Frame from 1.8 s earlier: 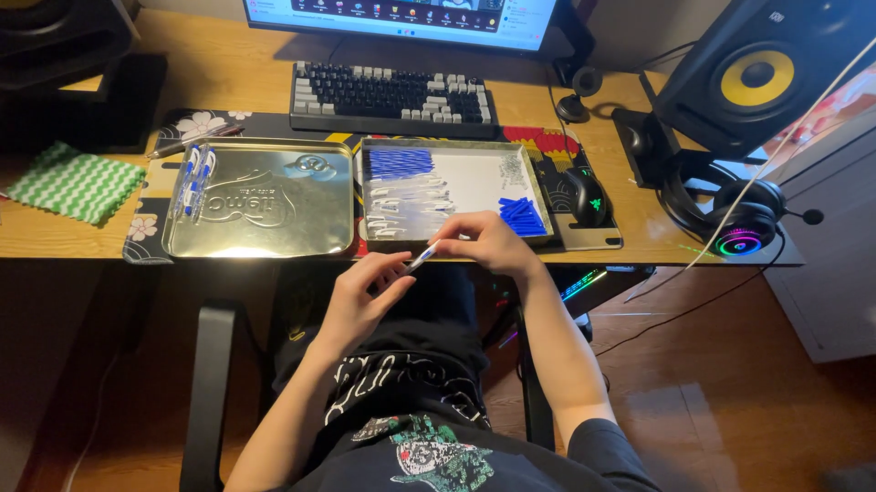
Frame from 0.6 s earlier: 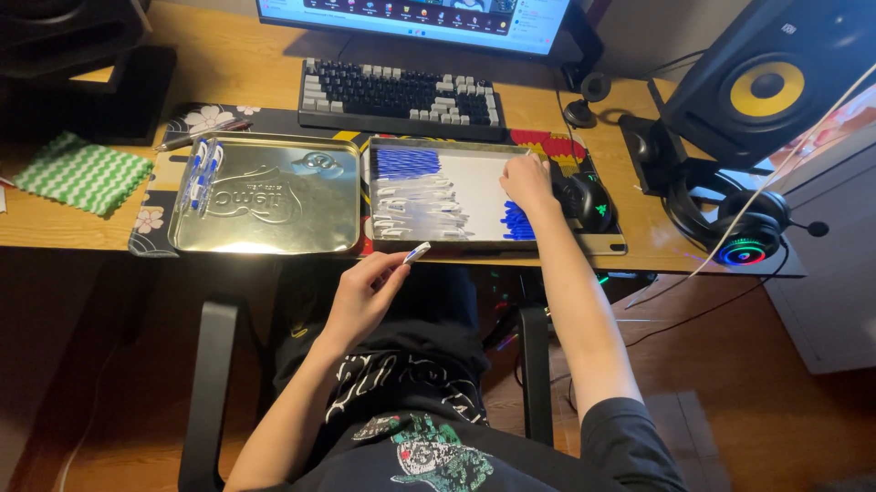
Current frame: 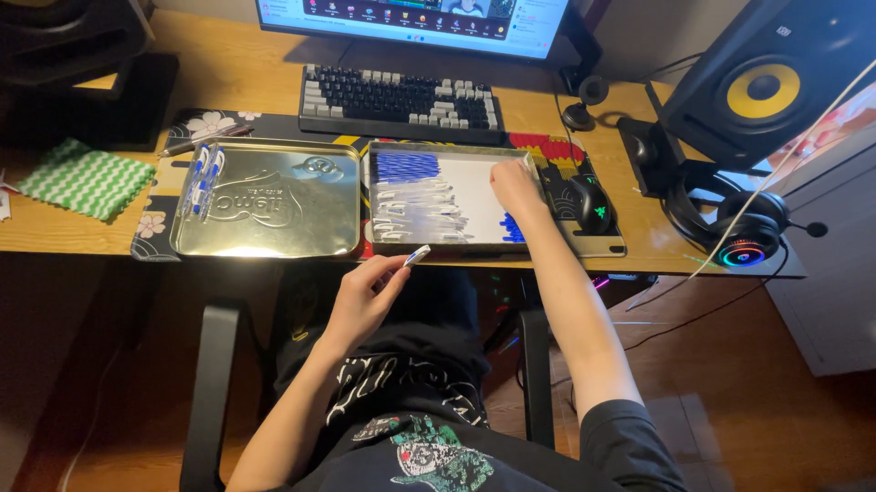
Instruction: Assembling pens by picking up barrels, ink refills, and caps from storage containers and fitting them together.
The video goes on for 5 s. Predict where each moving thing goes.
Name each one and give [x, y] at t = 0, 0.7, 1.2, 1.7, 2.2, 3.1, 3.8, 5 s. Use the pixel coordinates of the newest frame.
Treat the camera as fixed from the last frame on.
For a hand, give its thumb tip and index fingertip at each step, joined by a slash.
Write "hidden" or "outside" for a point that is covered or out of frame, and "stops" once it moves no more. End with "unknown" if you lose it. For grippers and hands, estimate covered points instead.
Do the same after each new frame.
clear pen barrel with white clip: [412, 258] [416, 260] [409, 257] [410, 258] [411, 260] [403, 254] [395, 252] [393, 252]
left hand: [407, 273]/[412, 261] [410, 273]/[416, 262] [403, 268]/[408, 256] [404, 270]/[408, 256] [405, 271]/[409, 257] [397, 266]/[403, 255] [391, 266]/[395, 251] [389, 264]/[393, 250]
right hand: [496, 181]/[493, 191] [504, 192]/[497, 192] [446, 230]/[435, 218] [435, 247]/[425, 238] [433, 250]/[424, 241] [415, 213]/[413, 216] [418, 177]/[419, 175] [418, 175]/[416, 174]

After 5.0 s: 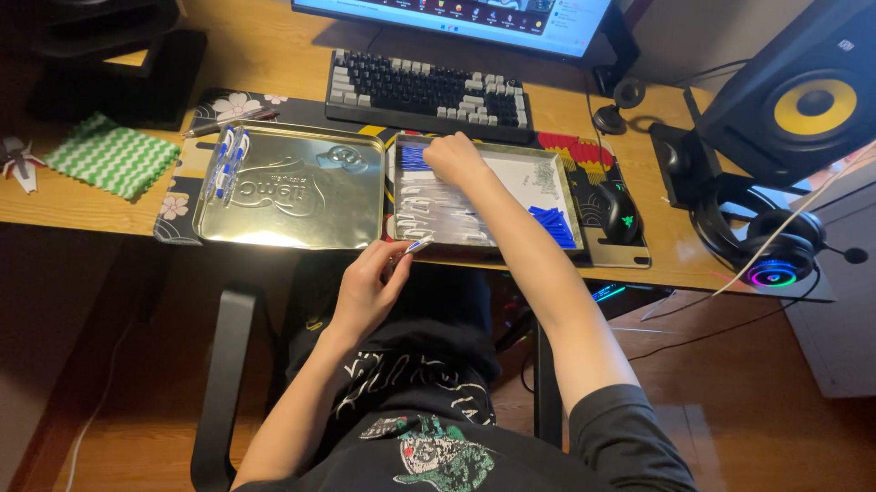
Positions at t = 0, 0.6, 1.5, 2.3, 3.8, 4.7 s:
clear pen barrel with white clip: [413, 247] [406, 249] [411, 256] [425, 271] stops
thin blue ink refill: hidden [427, 142] [501, 262] [481, 256] hidden hidden
left hand: [408, 259]/[413, 245] [406, 257]/[406, 245] [414, 267]/[423, 242] [426, 280]/[442, 257] [423, 279]/[430, 250] [430, 280]/[440, 256]
right hand: [439, 167]/[437, 165] [439, 168]/[445, 158] [522, 270]/[474, 247] [547, 244]/[488, 256] [521, 222]/[516, 212] [548, 229]/[547, 233]

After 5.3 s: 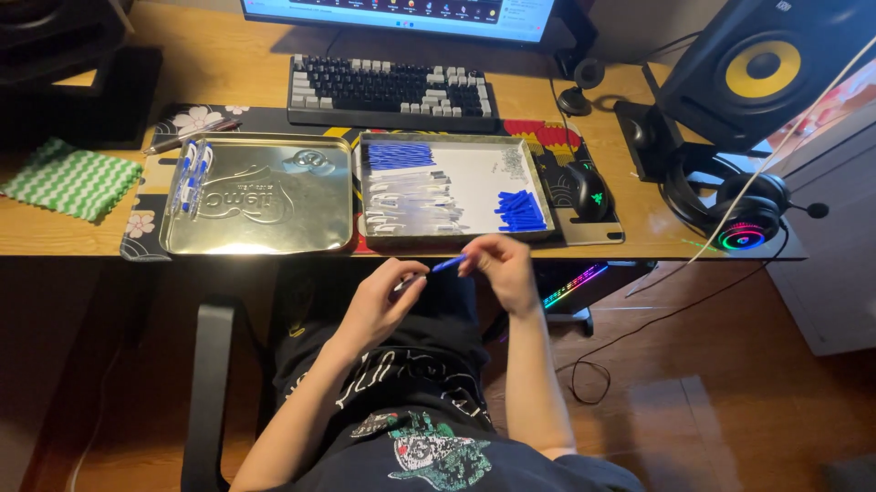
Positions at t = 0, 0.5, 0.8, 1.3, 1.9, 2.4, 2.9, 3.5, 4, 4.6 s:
clear pen barrel with white clip: [405, 283] [409, 288] [407, 286] [405, 285] [404, 285] [406, 284] [405, 284] [427, 264] stops
blue pen cap: [449, 264] [443, 276] [441, 276] [436, 274] [435, 276] [438, 273] [434, 273] hidden hidden hidden
left hand: [423, 283]/[428, 268] [430, 288]/[431, 277] [430, 285]/[429, 275] [427, 283]/[428, 276] [428, 284]/[431, 275] [427, 284]/[430, 276] [424, 283]/[428, 273] [408, 277]/[415, 264] stops
right hand: [465, 248]/[462, 250] [455, 265]/[454, 264] [454, 265]/[451, 266] [446, 274]/[441, 266] [444, 275]/[443, 267] [444, 272]/[445, 259] [439, 274]/[441, 265] [455, 258]/[454, 251] [441, 261]/[438, 250] [448, 261]/[436, 242]

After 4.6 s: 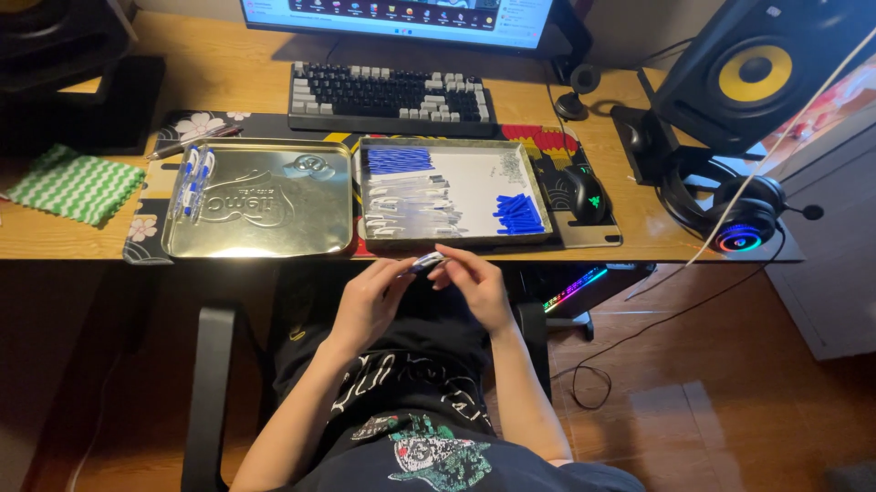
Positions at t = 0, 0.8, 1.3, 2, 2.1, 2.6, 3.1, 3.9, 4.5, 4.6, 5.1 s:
clear pen barrel with white clip: [423, 264] [427, 273] [434, 278] [431, 276] [431, 277] [362, 242] [284, 224] [224, 186] [212, 174] stops
left hand: [412, 277]/[419, 264] [410, 278]/[415, 271] [416, 283]/[425, 273] [412, 280]/[419, 274] [414, 280]/[420, 272] [371, 254]/[370, 242] [291, 227]/[288, 219] [222, 210]/[221, 217] [223, 198]/[215, 207] [223, 196]/[216, 203] [228, 193]/[215, 196]
right hand: [448, 264]/[435, 246] [451, 261]/[419, 264] [456, 274]/[429, 271] [454, 265]/[429, 270] [451, 267]/[432, 269] [461, 260]/[439, 252] [450, 268]/[431, 262] stops

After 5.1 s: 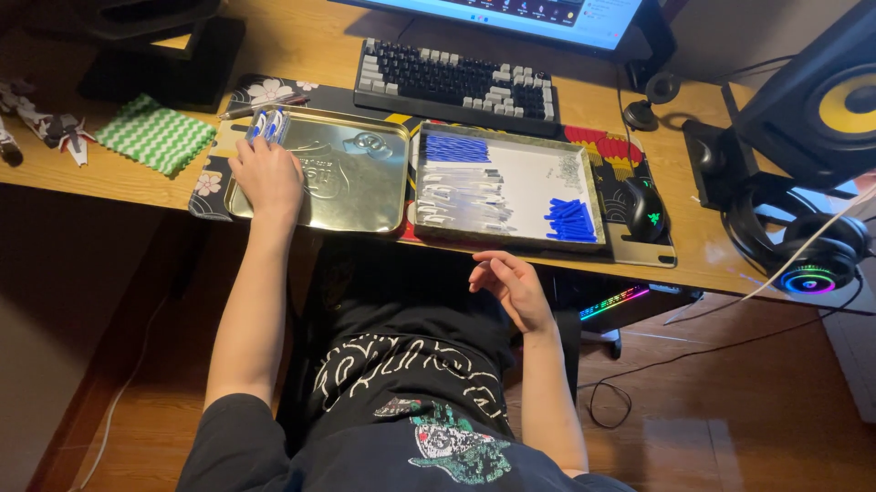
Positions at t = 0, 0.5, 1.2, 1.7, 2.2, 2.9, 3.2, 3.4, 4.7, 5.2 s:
clear pen barrel with white clip: hidden hidden [473, 167] [461, 250] [454, 246] [454, 249] [452, 248] [452, 251] [436, 245] [434, 246]
left hand: [288, 159]/[275, 160] [303, 160]/[294, 154] [394, 216]/[400, 206] [454, 235]/[470, 233] [451, 255]/[460, 241] [451, 261]/[461, 246] [449, 262]/[459, 247] [453, 264]/[459, 248] [443, 253]/[437, 242] [444, 253]/[437, 243]
right hand: [494, 261]/[475, 256] [531, 202]/[518, 198] [501, 168]/[498, 163] [490, 221]/[484, 213] [553, 172]/[554, 186] [539, 166]/[537, 167] [522, 163]/[519, 169] [535, 171]/[531, 178] [458, 244]/[452, 237] [467, 185]/[465, 186]

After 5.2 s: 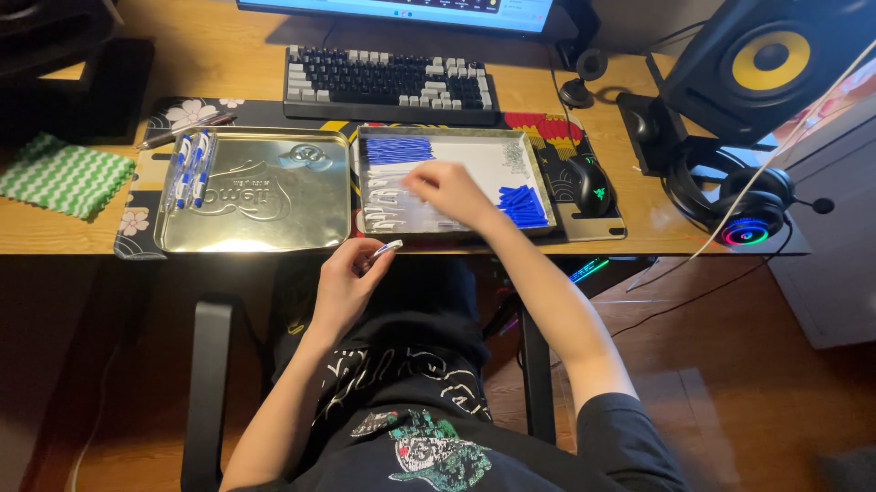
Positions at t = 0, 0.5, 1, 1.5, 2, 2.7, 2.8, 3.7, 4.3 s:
clear pen barrel with white clip: [382, 251] [378, 251] [378, 250] [378, 250] [378, 251] [352, 250] [355, 261] [331, 271] [372, 253]
thin blue ink refill: hidden hidden hidden hidden hidden [406, 232] [406, 241] [408, 234] [388, 245]
left hand: [393, 256]/[385, 248] [390, 255]/[382, 247] [391, 256]/[383, 248] [391, 256]/[383, 248] [390, 256]/[384, 248] [367, 250]/[373, 224] [381, 255]/[382, 237] [374, 250]/[374, 249] [383, 256]/[381, 238]
right hand: [406, 185]/[405, 186] [434, 157]/[431, 151] [437, 159]/[442, 160] [445, 160]/[450, 158] [447, 164]/[450, 162] [442, 225]/[441, 216] [441, 230]/[439, 223] [448, 224]/[445, 213] [435, 221]/[426, 214]

